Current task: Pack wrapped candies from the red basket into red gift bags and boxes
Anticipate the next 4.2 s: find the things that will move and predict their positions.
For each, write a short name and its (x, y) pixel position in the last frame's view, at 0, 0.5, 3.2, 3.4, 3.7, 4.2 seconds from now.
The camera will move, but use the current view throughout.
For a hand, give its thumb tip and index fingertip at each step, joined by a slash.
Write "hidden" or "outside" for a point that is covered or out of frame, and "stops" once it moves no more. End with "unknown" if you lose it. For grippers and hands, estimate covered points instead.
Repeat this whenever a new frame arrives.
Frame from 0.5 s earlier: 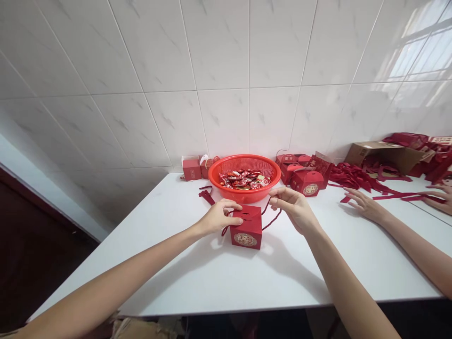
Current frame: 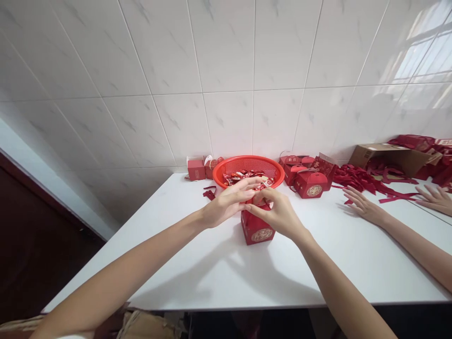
red gift box with cord handles: (258, 224) (275, 215) (319, 198) stops
red gift box with slotted flaps: (196, 169) (196, 169) hidden (185, 163) (226, 220) (244, 223)
left hand: (257, 193)/(267, 181) (256, 212)/(262, 193) unknown
right hand: (247, 203)/(256, 207) (282, 181)/(282, 187) (265, 219)/(256, 217) (262, 218)/(255, 213) (262, 214)/(258, 199) (261, 228)/(248, 211)

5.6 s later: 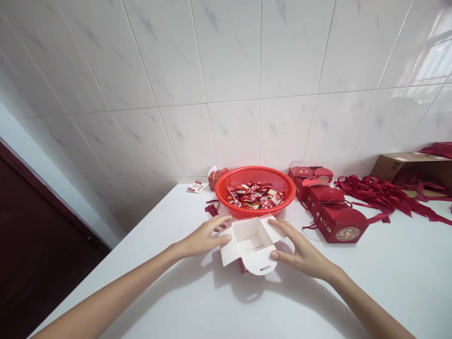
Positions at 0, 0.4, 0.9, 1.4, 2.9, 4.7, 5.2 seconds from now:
left hand: (232, 235)/(236, 217) (243, 202)/(245, 203) (247, 212)/(249, 206) (249, 189)/(249, 192) (250, 216)/(249, 216) (286, 199)/(291, 198) (256, 204)/(263, 200)
right hand: (271, 252)/(267, 220) (284, 228)/(279, 219) (282, 231)/(277, 222) (282, 230)/(277, 226) (280, 232)/(276, 230) (300, 212)/(295, 219) (299, 215)/(311, 222)

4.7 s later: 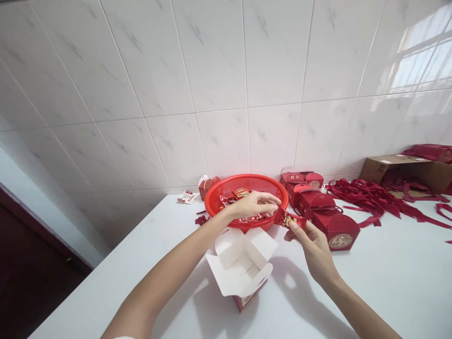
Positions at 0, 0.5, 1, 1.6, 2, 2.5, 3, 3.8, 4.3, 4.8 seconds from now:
red and gold wrapped candy: (290, 220) (292, 228) (294, 230) (293, 231) (293, 232) (289, 230) (286, 225) (289, 228) stops
red and white wrapped candy: hidden hidden hidden hidden hidden (248, 195) (274, 208) (287, 221) stops
left hand: (277, 209)/(282, 207) (249, 214)/(255, 209) (254, 227)/(257, 217) (265, 208)/(263, 211) (255, 190)/(249, 202) (258, 191)/(252, 202) (269, 214)/(274, 205) (257, 200)/(264, 197) (243, 213)/(253, 196) (246, 198)/(249, 191)
right hand: (291, 222)/(287, 229) (289, 226)/(303, 233) (291, 221)/(296, 228) (289, 223)/(292, 230) (289, 223)/(291, 231) (288, 226)/(287, 227) (286, 224)/(282, 218) (286, 224)/(286, 219) stops

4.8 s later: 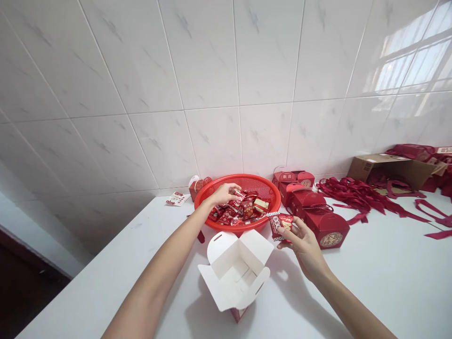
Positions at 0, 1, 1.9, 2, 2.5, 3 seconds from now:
red gift box with slotted flaps: (237, 274) (238, 275) (236, 281) (234, 282) (230, 288) (231, 292)
red and gold wrapped candy: (283, 232) (267, 232) (227, 279) (227, 279) hidden hidden
red and white wrapped candy: (280, 223) (250, 263) (236, 295) (236, 295) hidden hidden
red patterned wrapped candy: (237, 196) (234, 294) (234, 294) (234, 294) hidden hidden
left hand: (239, 199)/(241, 191) (211, 269)/(219, 257) (210, 305)/(220, 263) (210, 298)/(221, 256) (218, 288)/(212, 236) (217, 289)/(228, 273)
right hand: (279, 226)/(281, 222) (263, 237)/(264, 223) (262, 241)/(262, 236) (258, 248)/(259, 241) (245, 326)/(232, 284) (235, 284)/(234, 255)

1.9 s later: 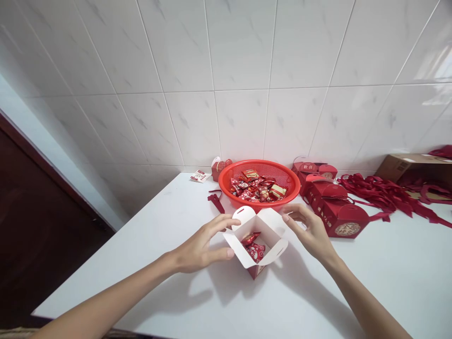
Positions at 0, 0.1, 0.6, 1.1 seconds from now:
red gift box with slotted flaps: (255, 244) (253, 245) (249, 249) (250, 252)
left hand: (236, 254)/(243, 228) (236, 250)/(244, 222) (241, 245)/(236, 207) (240, 246)/(248, 237)
right hand: (282, 215)/(282, 213) (279, 220)/(279, 216) (265, 272)/(254, 243) (255, 245)/(255, 224)

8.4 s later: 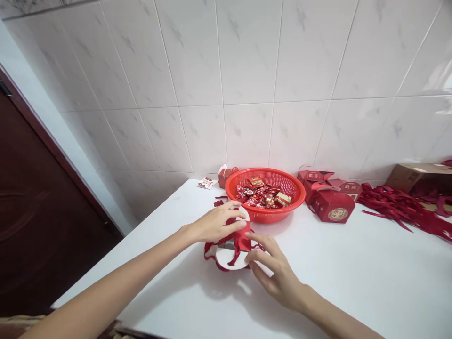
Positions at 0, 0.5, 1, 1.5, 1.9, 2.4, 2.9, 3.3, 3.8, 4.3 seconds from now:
red gift box with ribbon: (234, 242) (232, 245) (236, 247) (242, 248) (240, 243) (240, 245) (244, 245) (246, 244) (244, 246) (243, 250)
left hand: (245, 224)/(248, 224) (213, 235)/(235, 229) (241, 228)/(232, 241) (229, 241)/(243, 231) (210, 241)/(226, 222) (220, 257)/(232, 228) (230, 237)/(235, 231) (233, 231)/(231, 242) (241, 201)/(239, 211) (245, 221)/(247, 221)
right hand: (254, 260)/(247, 265) (239, 268)/(236, 267) (232, 273)/(242, 262) (267, 233)/(264, 241) (267, 240)/(265, 241) (261, 260)/(256, 251) (258, 265)/(258, 263) (258, 269)/(260, 261) (257, 272)/(260, 264) (256, 278)/(258, 267)

